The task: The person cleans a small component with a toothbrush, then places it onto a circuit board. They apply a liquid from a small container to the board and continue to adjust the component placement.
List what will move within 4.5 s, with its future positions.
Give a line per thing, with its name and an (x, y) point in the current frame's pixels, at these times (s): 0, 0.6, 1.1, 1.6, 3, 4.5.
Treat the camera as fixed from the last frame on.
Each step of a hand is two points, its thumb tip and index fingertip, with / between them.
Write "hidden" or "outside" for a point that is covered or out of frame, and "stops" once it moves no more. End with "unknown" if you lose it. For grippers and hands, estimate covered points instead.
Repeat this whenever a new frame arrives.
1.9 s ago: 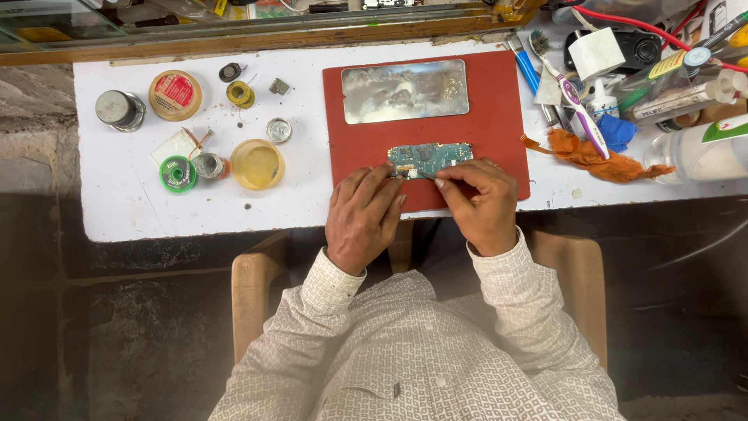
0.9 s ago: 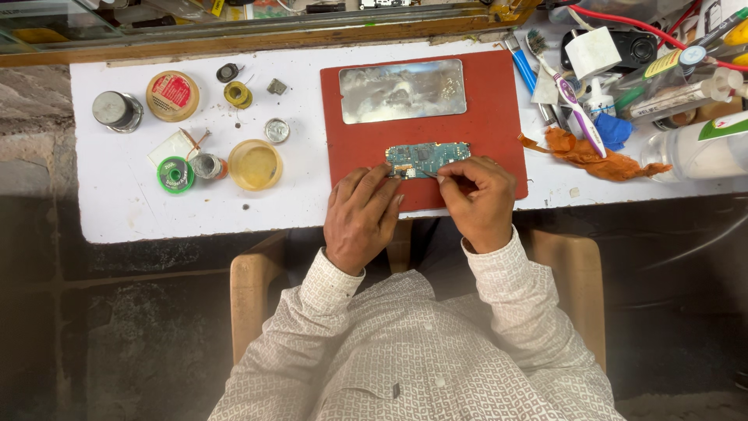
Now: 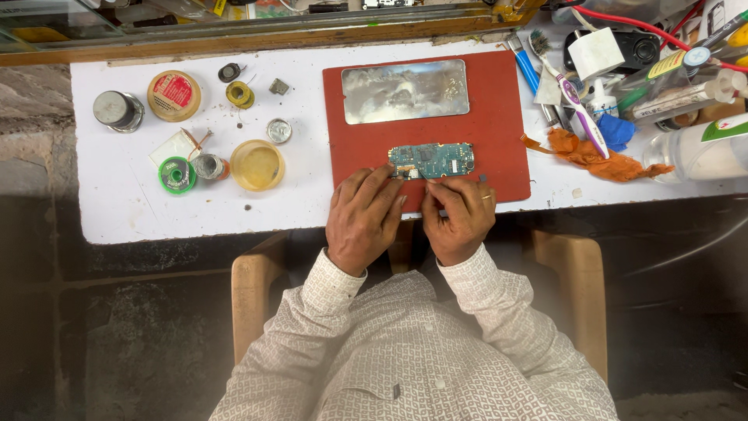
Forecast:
small scalpel blade: (426, 176) (422, 178) (425, 179) (431, 181) (460, 82) (465, 86)
right hand: (430, 183)/(431, 184) (427, 191)/(425, 187) (431, 196)/(429, 192) (441, 191)/(440, 185) (464, 75)/(466, 67) (476, 179)/(479, 171)

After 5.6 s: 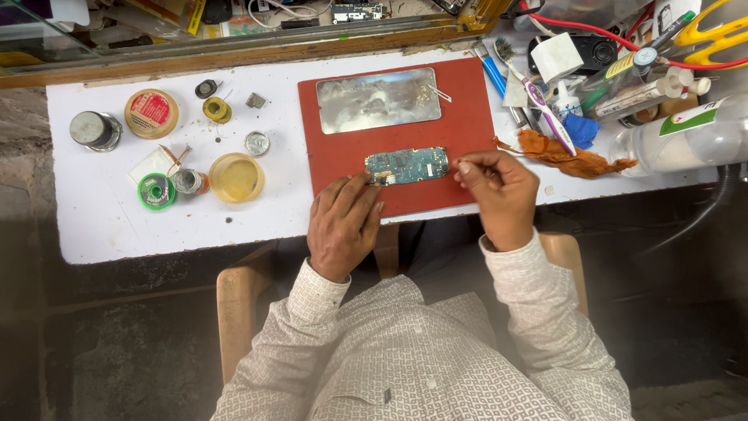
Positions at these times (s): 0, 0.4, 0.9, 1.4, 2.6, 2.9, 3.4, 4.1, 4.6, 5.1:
green circuit board: (407, 166) (407, 166) (407, 166) (407, 166) (412, 163) (414, 165) (409, 169) (385, 184) (406, 179) (421, 180)
shiny rectangular metal plate: (379, 101) (379, 101) (379, 101) (379, 101) (379, 101) (379, 101) (379, 101) (388, 101) (414, 173) (419, 181)
left hand: (378, 202)/(375, 186) (382, 202)/(379, 185) (385, 202)/(382, 185) (372, 201)/(368, 182) (384, 190)/(373, 139) (383, 187)/(383, 140) (380, 189)/(372, 142) (356, 205)/(326, 170) (376, 200)/(350, 163) (389, 203)/(378, 166)
right hand: (463, 167)/(464, 162) (418, 179)/(415, 158) (423, 182)/(422, 167) (528, 186)/(536, 175) (437, 95)/(439, 54) (438, 86)/(430, 45) (453, 88)/(469, 12) (409, 128)/(400, 36) (454, 195)/(469, 100) (452, 208)/(481, 118)

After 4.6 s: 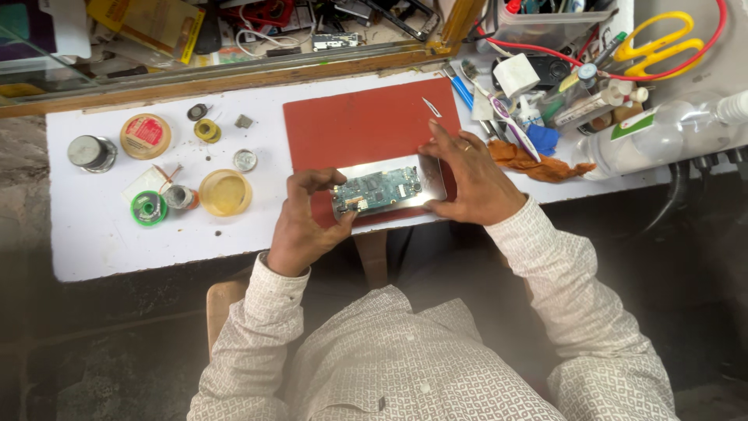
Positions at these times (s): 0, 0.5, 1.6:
green circuit board: (376, 191) (393, 192) (396, 193)
left hand: (352, 213)/(325, 178) (367, 216)/(353, 181) (353, 217)/(341, 201)
right hand: (429, 206)/(433, 116) (428, 219)/(445, 131) (509, 157)/(519, 138)

